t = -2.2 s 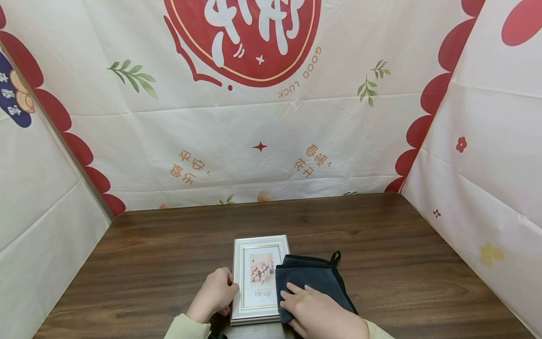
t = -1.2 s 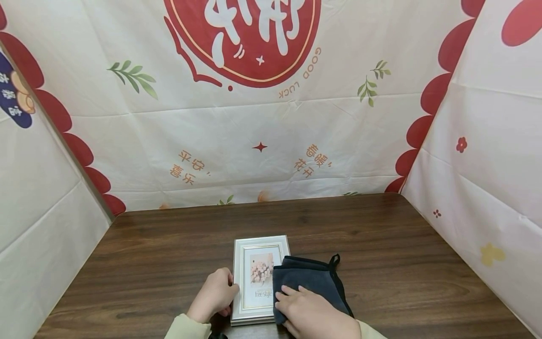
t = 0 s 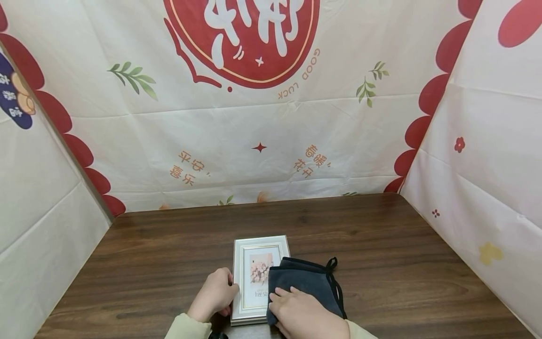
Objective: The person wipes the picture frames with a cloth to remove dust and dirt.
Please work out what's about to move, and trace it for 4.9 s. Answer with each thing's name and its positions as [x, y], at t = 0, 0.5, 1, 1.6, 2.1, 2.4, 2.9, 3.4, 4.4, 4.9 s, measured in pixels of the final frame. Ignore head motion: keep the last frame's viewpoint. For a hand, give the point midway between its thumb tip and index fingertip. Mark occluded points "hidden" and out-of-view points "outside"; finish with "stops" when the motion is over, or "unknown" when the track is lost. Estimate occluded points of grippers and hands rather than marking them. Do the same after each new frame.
dark blue-gray cloth: [305, 290] [302, 290] [301, 291] [299, 292] [298, 292] [297, 292] [295, 292] [293, 292] [288, 293] [285, 293]
right hand: [281, 319] [277, 319] [276, 318] [274, 318] [272, 318] [271, 318] [269, 319] [266, 320] [261, 320] [257, 321]

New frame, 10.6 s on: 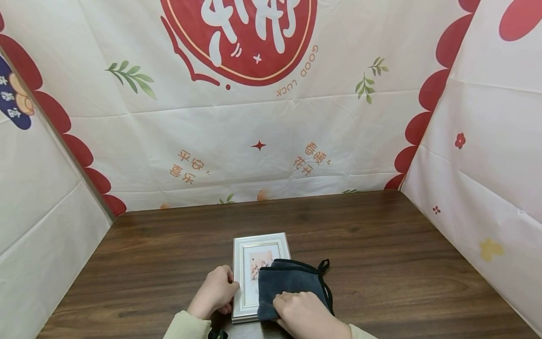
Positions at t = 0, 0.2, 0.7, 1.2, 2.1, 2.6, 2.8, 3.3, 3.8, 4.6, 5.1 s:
dark blue-gray cloth: [294, 291] [294, 291] [295, 289] [295, 288] [295, 285] [295, 282] [295, 282] [294, 280] [294, 278] [294, 272] [295, 272]
right hand: [285, 316] [286, 316] [287, 313] [288, 314] [294, 306] [296, 305] [296, 304] [293, 302] [293, 300] [292, 291] [295, 288]

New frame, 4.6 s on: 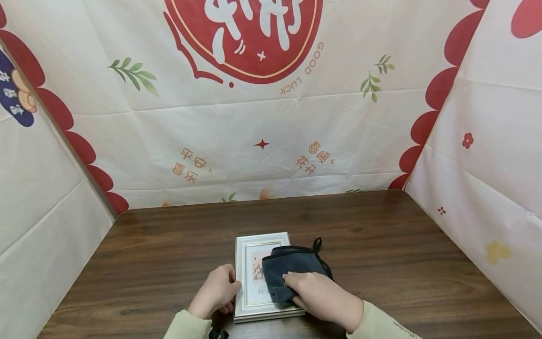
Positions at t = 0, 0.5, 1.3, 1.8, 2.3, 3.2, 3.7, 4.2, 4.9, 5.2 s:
dark blue-gray cloth: [297, 273] [297, 272] [301, 271] [303, 270] [302, 268] [301, 263] [300, 259] [299, 256] stops
right hand: [295, 291] [297, 289] [302, 290] [305, 291] [305, 289] [305, 284] unknown

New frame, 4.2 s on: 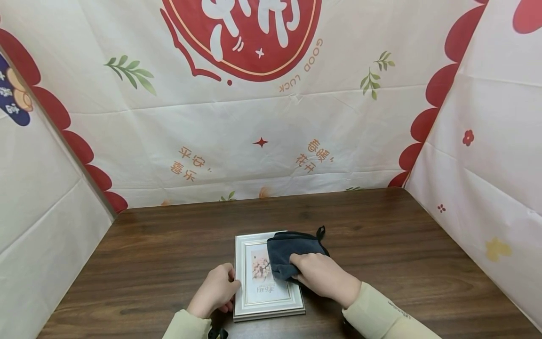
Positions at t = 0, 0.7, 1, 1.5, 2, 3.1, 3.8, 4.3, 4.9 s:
dark blue-gray cloth: [298, 255] [298, 252] [298, 251] [297, 249] [297, 247] [296, 244] [296, 241] [295, 238] [294, 235]
right hand: [302, 274] [299, 266] [298, 265] [297, 262] [296, 260] [295, 258] [294, 254] [293, 250] [292, 246]

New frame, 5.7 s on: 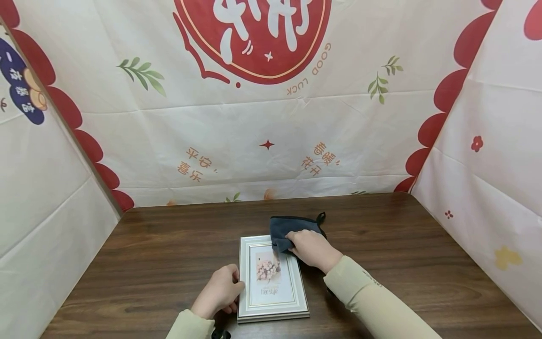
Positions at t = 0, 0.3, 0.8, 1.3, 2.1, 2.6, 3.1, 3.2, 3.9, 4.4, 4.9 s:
dark blue-gray cloth: [298, 234] [297, 232] [296, 230] [295, 229] [294, 227] [292, 227] [288, 227] [288, 227] [285, 228] [281, 228] [275, 229]
right hand: [295, 245] [295, 242] [295, 239] [293, 239] [292, 240] [290, 239] [285, 241] [284, 241] [279, 241] [275, 241] [269, 241]

